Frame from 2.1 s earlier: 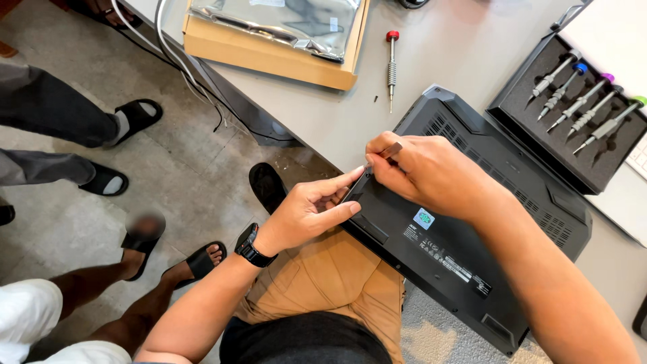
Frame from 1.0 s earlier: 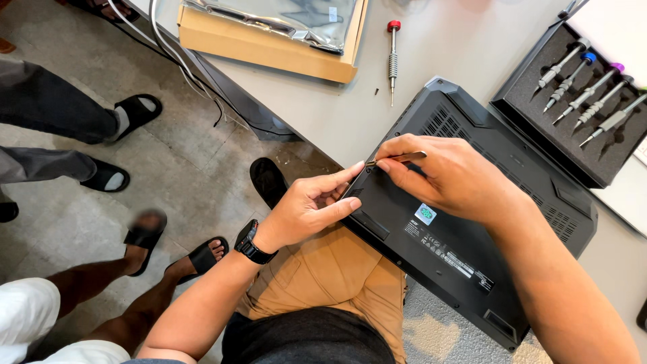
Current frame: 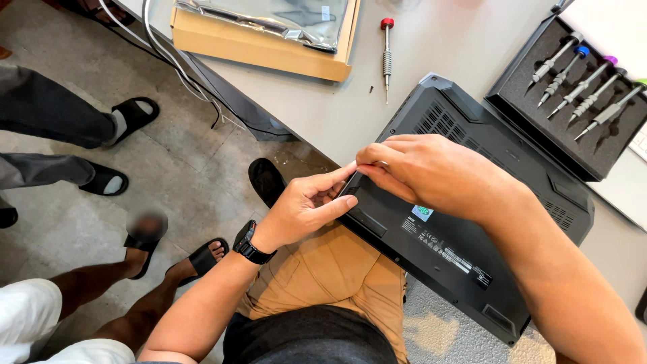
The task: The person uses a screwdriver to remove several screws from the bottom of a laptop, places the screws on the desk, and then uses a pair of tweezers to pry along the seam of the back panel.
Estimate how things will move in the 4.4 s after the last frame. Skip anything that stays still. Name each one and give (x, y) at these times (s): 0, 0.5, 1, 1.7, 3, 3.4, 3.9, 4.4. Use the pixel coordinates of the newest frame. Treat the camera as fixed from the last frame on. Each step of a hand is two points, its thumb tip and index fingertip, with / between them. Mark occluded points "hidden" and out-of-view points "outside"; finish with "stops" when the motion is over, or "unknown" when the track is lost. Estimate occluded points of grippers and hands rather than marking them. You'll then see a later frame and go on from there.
curved metal tweezers: (376, 164) (368, 114) (395, 59) (460, 113) (436, 134) (432, 133) (406, 108) (396, 60)
left hand: (349, 203)/(351, 164) (351, 192)/(355, 155) (356, 116)/(355, 107) (366, 113)/(368, 107) (385, 157)/(382, 137) (386, 157)/(382, 136) (386, 156)/(383, 136) (379, 132)/(376, 122)
right hand: (368, 168)/(376, 170) (361, 128)/(367, 122) (386, 63)/(386, 69) (433, 109)/(437, 103) (422, 135)/(417, 128) (421, 132)/(415, 129) (395, 115)/(412, 123) (381, 64)/(385, 66)

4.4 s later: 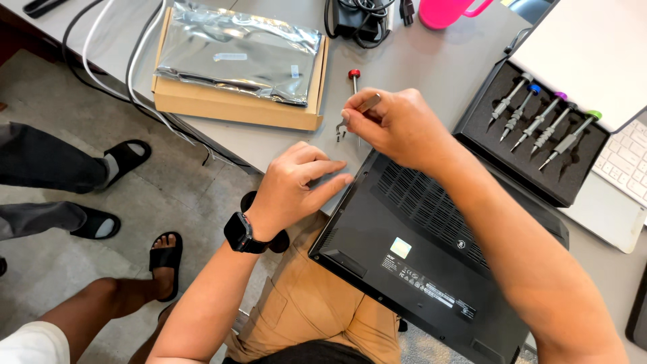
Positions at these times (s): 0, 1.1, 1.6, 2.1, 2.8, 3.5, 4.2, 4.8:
curved metal tweezers: (359, 110) (441, 120) (438, 118) (433, 115) (425, 87) (422, 78) (405, 82) (593, 189)
left hand: (349, 176)/(346, 167) (385, 160)/(387, 142) (384, 161)/(387, 142) (384, 161)/(388, 142) (386, 163)/(387, 145) (387, 164)/(388, 147) (382, 122)/(375, 123) (367, 129)/(363, 119)
right hand: (346, 115)/(349, 116) (429, 114)/(428, 109) (427, 114)/(425, 111) (420, 110)/(423, 111) (419, 88)/(416, 109) (420, 83)/(418, 102) (388, 83)/(388, 93) (574, 182)/(571, 178)

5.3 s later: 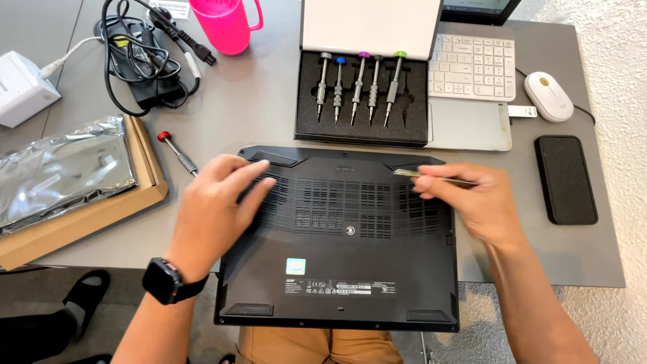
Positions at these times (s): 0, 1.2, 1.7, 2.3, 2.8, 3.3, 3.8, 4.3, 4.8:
curved metal tweezers: (435, 178) (369, 151) (369, 150) (375, 146) (355, 146) (427, 145) (470, 164) (478, 172) (477, 171)
left hand: (268, 182)/(264, 166) (303, 210)/(302, 177) (303, 210)/(302, 178) (304, 209)/(300, 178) (321, 157)/(312, 158) (211, 163)/(209, 170) (206, 167)/(206, 156) (318, 198)/(322, 170) (321, 204)/(325, 176)
right hand: (422, 184)/(422, 172) (373, 157)/(363, 150) (371, 155)/(362, 148) (376, 150)/(368, 144) (350, 153)/(343, 148) (430, 145)/(426, 140) (470, 167)/(465, 159) (476, 175)/(473, 167) (474, 175)/(471, 166)

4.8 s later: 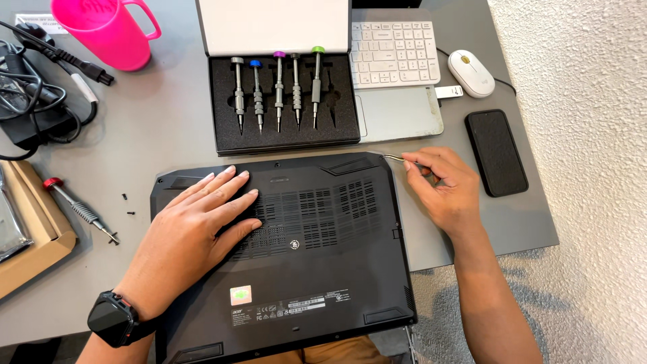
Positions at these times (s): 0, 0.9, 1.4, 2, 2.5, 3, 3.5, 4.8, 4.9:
curved metal tweezers: (410, 162) (411, 161) (445, 143) (424, 137) (411, 148) (405, 148) (402, 138) (411, 132) (386, 146)
small black screw: hidden hidden hidden hidden hidden hidden (393, 155) (372, 156) (338, 175)
left hand: (255, 225)/(255, 194) (254, 225)/(255, 194) (288, 218)/(285, 190) (323, 236)/(327, 201) (324, 235)/(329, 200) (325, 236)/(329, 200) (325, 237)/(330, 200) (328, 218)/(329, 189) (331, 203)/(332, 180)
right hand: (409, 165)/(404, 158) (410, 162)/(405, 155) (427, 160)/(427, 129) (416, 138)/(400, 133) (405, 148)/(403, 158) (399, 152)/(401, 160) (392, 145)/(406, 164) (397, 134)/(385, 148) (377, 146)/(365, 155)

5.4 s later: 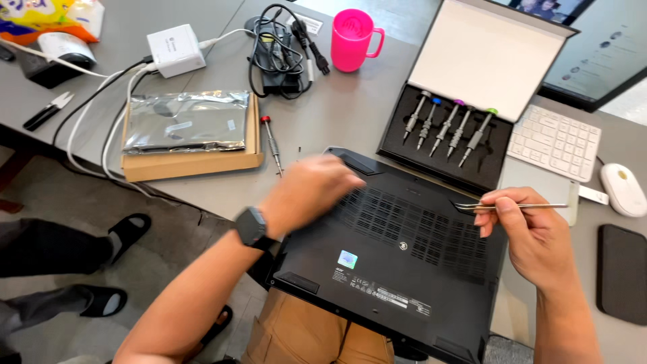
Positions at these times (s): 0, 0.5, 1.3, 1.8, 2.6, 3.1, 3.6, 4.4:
curved metal tweezers: (511, 206) (564, 303) (536, 289) (548, 291) (488, 280) (548, 321) outside outside
small black screw: (378, 179) (301, 164) (317, 162) (317, 162) hidden hidden hidden hidden
left hand: (355, 183)/(344, 185) (288, 163)/(284, 155) (409, 290)/(425, 245) (409, 290)/(424, 245) (421, 288)/(421, 287) (282, 162)/(274, 165) unknown
right hand: (506, 203)/(486, 206) (556, 294)/(541, 292) (526, 288)/(521, 292) (538, 286)/(524, 293) (483, 278)/(467, 273) (542, 312)/(527, 310) outside outside

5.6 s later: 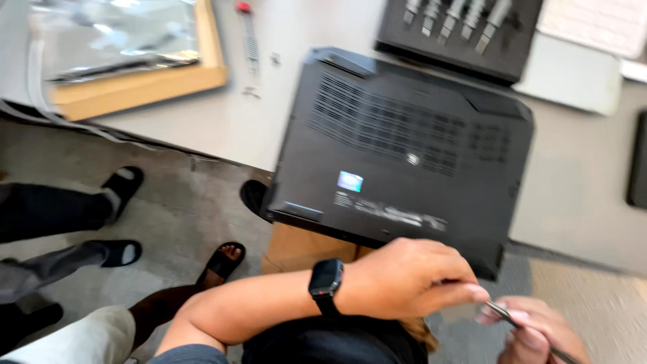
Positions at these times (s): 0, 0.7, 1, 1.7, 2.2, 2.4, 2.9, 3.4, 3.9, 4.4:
curved metal tweezers: (526, 330) (461, 304) (453, 296) (449, 297) (464, 318) (476, 338) (384, 285) (374, 276) (362, 277) (379, 287)
small black screw: hidden hidden hidden hidden (428, 267) (427, 297) hidden hidden hidden hidden
left hand: (478, 302)/(471, 292) (246, 92)/(223, 103) (251, 81)/(219, 110) (399, 260)/(387, 247) (413, 274)/(406, 259) (422, 295)/(419, 281) (249, 125)/(228, 143) (256, 100)/(228, 118) (257, 112)/(227, 132) (300, 192)/(295, 190)
right hand: (530, 328)/(508, 312) (450, 294)/(441, 286) (443, 288)/(436, 282) (437, 285)/(432, 279) (453, 306)/(445, 296) (460, 326)/(447, 312) (373, 275)/(369, 269) (363, 265)/(360, 261) (352, 266)/(351, 263) (368, 280)/(363, 271)

